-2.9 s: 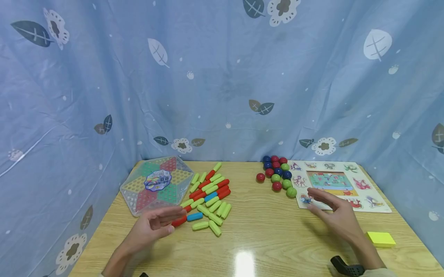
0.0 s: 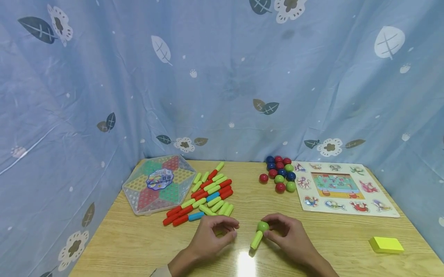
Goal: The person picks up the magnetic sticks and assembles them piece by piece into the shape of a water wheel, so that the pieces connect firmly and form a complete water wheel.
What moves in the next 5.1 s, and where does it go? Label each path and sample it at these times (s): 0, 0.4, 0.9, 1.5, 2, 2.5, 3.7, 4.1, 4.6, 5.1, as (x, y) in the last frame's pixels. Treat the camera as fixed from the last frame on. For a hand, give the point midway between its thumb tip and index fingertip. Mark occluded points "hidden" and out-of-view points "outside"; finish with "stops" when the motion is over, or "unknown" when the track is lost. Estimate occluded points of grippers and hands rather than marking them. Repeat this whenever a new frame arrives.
lime green magnetic stick: (257, 240) (260, 245) (258, 246) (254, 249) (257, 249) (257, 249) (265, 244) (269, 244) (269, 241) (270, 237)
lime green magnetic stick: hidden (219, 230) (223, 234) (243, 238) (245, 241) (245, 241) (251, 244) (256, 247) stops
lime green magnetic stick: (218, 219) (218, 219) (218, 219) (218, 219) (218, 220) (219, 221) (243, 233) (247, 240) stops
lime green magnetic stick: (228, 211) (228, 211) (228, 211) (228, 211) (228, 211) (228, 211) (228, 211) (228, 211) (229, 216) (237, 224)
left hand: (239, 231) (220, 228) (229, 237) (249, 241) (230, 226) (221, 221) (250, 235) (246, 230) (231, 215) (239, 227)

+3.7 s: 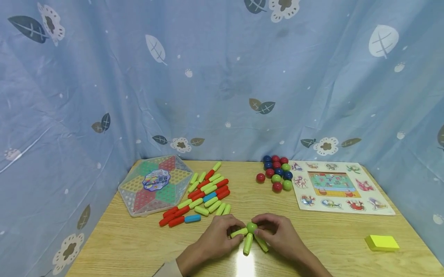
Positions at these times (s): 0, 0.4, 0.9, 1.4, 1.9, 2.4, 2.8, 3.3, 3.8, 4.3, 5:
lime green magnetic stick: (262, 243) (266, 244) (266, 240) (266, 236) (267, 233) (267, 233) (266, 231) (264, 231) (257, 216) (257, 214) (253, 213)
lime green magnetic stick: (248, 244) (253, 246) (256, 247) (256, 247) (259, 246) (262, 248) (263, 247) (263, 247) (258, 238) (262, 225) (262, 225)
lime green magnetic stick: (239, 232) (243, 240) (244, 241) (245, 243) (247, 244) (249, 248) (251, 249) (252, 252) (246, 240) (259, 238) (260, 237)
lime green magnetic stick: (226, 210) (226, 210) (226, 215) (234, 224) (239, 231) (240, 236) (239, 239) (239, 245) (243, 243) (247, 240) (248, 242)
lime green magnetic stick: (221, 209) (221, 209) (221, 209) (221, 209) (221, 209) (220, 210) (220, 211) (239, 229) (237, 228) (238, 229) (236, 233)
lime green magnetic stick: (201, 211) (201, 211) (201, 211) (201, 211) (201, 211) hidden hidden hidden hidden (233, 226) (225, 219)
left hand: (246, 235) (242, 230) (228, 214) (236, 227) (245, 235) (228, 216) (222, 215) (239, 230) (238, 232) (237, 229) (229, 221)
right hand: (254, 228) (254, 229) (254, 230) (255, 230) (254, 230) (254, 231) (253, 232) (251, 234) (257, 217) (256, 227) (258, 228)

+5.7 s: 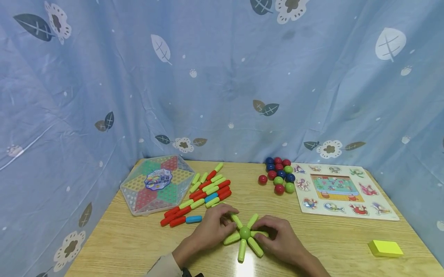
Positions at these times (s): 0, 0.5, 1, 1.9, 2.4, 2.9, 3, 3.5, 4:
lime green magnetic stick: (253, 221) (258, 228) (261, 233) (260, 236) (254, 239) (252, 252) (250, 254) (246, 252) (241, 251)
lime green magnetic stick: (259, 234) (259, 243) (257, 248) (252, 249) (241, 248) hidden hidden hidden hidden
lime green magnetic stick: (255, 246) (250, 252) (245, 252) (240, 249) hidden hidden hidden hidden hidden
lime green magnetic stick: (242, 251) (238, 247) hidden hidden hidden hidden hidden hidden (249, 216)
lime green magnetic stick: (232, 239) (236, 233) (239, 228) hidden hidden (252, 218) (254, 220) (259, 224) (261, 228)
lime green magnetic stick: (237, 222) (243, 219) (250, 218) (253, 220) (256, 223) (263, 237) (263, 241) (261, 244) (257, 247)
red magnetic ball: (279, 189) (279, 189) (275, 191) (259, 210) (268, 218) (277, 241) (278, 246) (276, 254) (269, 262)
green magnetic ball: (290, 188) (290, 188) (290, 188) (290, 188) (289, 193) (265, 206) (263, 209) (266, 217) (274, 224)
left hand: (239, 220) (247, 219) (256, 229) (253, 225) (251, 227) (257, 237) (257, 239) (255, 236) (254, 236)
right hand: (255, 233) (284, 193) (277, 192) (268, 201) (288, 191) (267, 206) (266, 208) (267, 209) (279, 187)

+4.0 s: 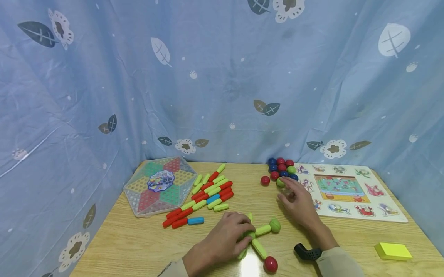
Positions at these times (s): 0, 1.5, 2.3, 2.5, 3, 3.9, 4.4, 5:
lime green magnetic stick: (242, 253) hidden hidden hidden hidden hidden (235, 218) (237, 217)
lime green magnetic stick: hidden hidden (234, 217) (235, 217) (238, 217) (251, 221) stops
lime green magnetic stick: hidden (241, 219) (247, 220) (249, 220) (251, 221) (261, 236) stops
lime green magnetic stick: (250, 218) (254, 227) (258, 234) (259, 235) (260, 236) (255, 251) stops
lime green magnetic stick: (263, 230) (253, 240) (254, 246) (255, 246) (256, 248) (244, 254) stops
lime green magnetic stick: (259, 249) (239, 254) hidden hidden hidden hidden hidden hidden
red magnetic ball: (271, 265) (236, 267) (230, 267) (229, 267) hidden hidden hidden hidden
green magnetic ball: (275, 225) (268, 248) (267, 260) (267, 261) (267, 263) (242, 272) (242, 269) hidden
green magnetic ball: (280, 182) (265, 223) (273, 235) (274, 236) (275, 239) (266, 267) stops
red magnetic ball: (265, 181) (265, 181) (265, 181) (265, 182) (262, 207) (273, 234) stops
red magnetic ball: (275, 176) (275, 176) (275, 176) (275, 176) (275, 176) (275, 176) (274, 187) (262, 212)
right hand: (282, 188) (269, 215) (269, 179) (266, 182) (264, 207) (283, 200) (277, 184) (263, 209)

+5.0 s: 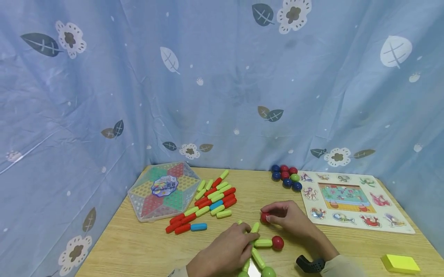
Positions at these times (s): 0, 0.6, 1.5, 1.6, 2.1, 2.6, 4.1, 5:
lime green magnetic stick: (240, 223) (251, 222) (253, 222) (253, 221) (254, 221) (255, 223) (264, 228) (264, 228)
lime green magnetic stick: (255, 229) (263, 235) (265, 235) (265, 235) (267, 235) (269, 235) (277, 239) (277, 239)
lime green magnetic stick: (263, 243) (264, 250) (264, 249) (264, 248) (268, 249) (268, 251) (276, 255) (276, 255)
lime green magnetic stick: (246, 265) hidden hidden hidden hidden hidden (252, 252) (252, 252)
lime green magnetic stick: (224, 214) (224, 214) (224, 214) (224, 214) (224, 214) (224, 214) (224, 214) (240, 203)
red magnetic ball: hidden (223, 227) (225, 226) (225, 226) (227, 228) (228, 228) (239, 222) (239, 222)
green magnetic ball: (268, 272) (255, 276) (255, 276) (255, 276) outside stops
red magnetic ball: (277, 243) (278, 258) (279, 257) (279, 258) (283, 255) (283, 259) (291, 269) (291, 269)
red magnetic ball: (265, 218) (274, 230) (275, 232) (275, 231) (277, 230) (279, 231) (290, 238) (290, 238)
dark blue magnetic ball: (297, 186) (297, 186) (296, 185) (296, 186) (259, 209) (254, 213) (264, 213) (264, 213)
left hand: (259, 245) (259, 249) (259, 241) (258, 241) (263, 242) (263, 247) (226, 214) (242, 204)
right hand: (266, 216) (274, 223) (300, 185) (298, 186) (262, 209) (258, 213) (269, 214) (269, 214)

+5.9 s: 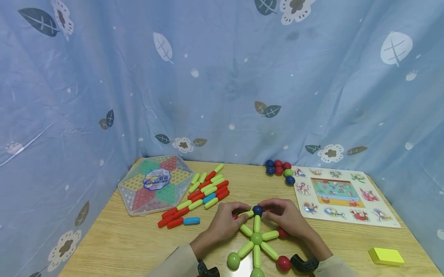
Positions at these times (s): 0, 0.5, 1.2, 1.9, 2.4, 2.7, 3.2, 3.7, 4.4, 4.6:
green magnetic ball: (257, 239) (257, 239) (255, 239) hidden hidden hidden hidden (261, 225) (261, 227) hidden
lime green magnetic stick: (257, 256) (257, 256) (254, 257) (255, 263) (255, 262) (255, 261) (254, 260) (254, 238) (249, 232) (250, 232)
lime green magnetic stick: (246, 249) (246, 249) (244, 249) (240, 247) (240, 243) (240, 242) (240, 240) (248, 223) (252, 219) (249, 217)
lime green magnetic stick: (246, 230) (246, 230) (244, 228) (239, 224) (240, 223) (240, 222) (240, 221) (255, 211) hidden hidden
lime green magnetic stick: (247, 214) (245, 215) (245, 215) (245, 214) (247, 212) (247, 211) (246, 211) (259, 211) (277, 210) (278, 211)
red magnetic ball: (235, 217) (235, 217) (233, 219) (233, 219) (234, 217) (234, 216) (234, 214) (252, 201) (265, 202) (264, 202)
green magnetic ball: (233, 261) (233, 261) (232, 260) (228, 252) (228, 248) (228, 246) (229, 245) (235, 219) (241, 210) (241, 210)
green magnetic ball: (257, 273) (257, 273) (255, 273) (255, 274) (255, 273) (255, 272) (254, 271) (246, 252) (236, 236) (236, 236)
red magnetic ball: (283, 264) (283, 264) (281, 265) hidden hidden hidden hidden (274, 260) (260, 261) (260, 261)
dark blue magnetic ball: (257, 211) (257, 211) (256, 210) (258, 211) (258, 209) (259, 209) (258, 208) (280, 206) (290, 218) (288, 220)
light blue magnetic stick: (191, 221) (199, 220) (210, 218) (228, 233) (227, 229) (229, 229) (232, 228) (244, 210) (253, 206) (253, 206)
red magnetic stick: (175, 223) (175, 223) (175, 223) (175, 223) (175, 223) (175, 223) (175, 223) (191, 223) (211, 223) (223, 217)
left hand: (252, 214) (220, 212) (214, 219) (230, 222) (230, 220) (232, 220) (233, 219) (207, 221) (217, 225) (226, 211)
right hand: (262, 211) (262, 211) (255, 226) (242, 251) (241, 246) (241, 244) (243, 242) (257, 228) (254, 229) (251, 234)

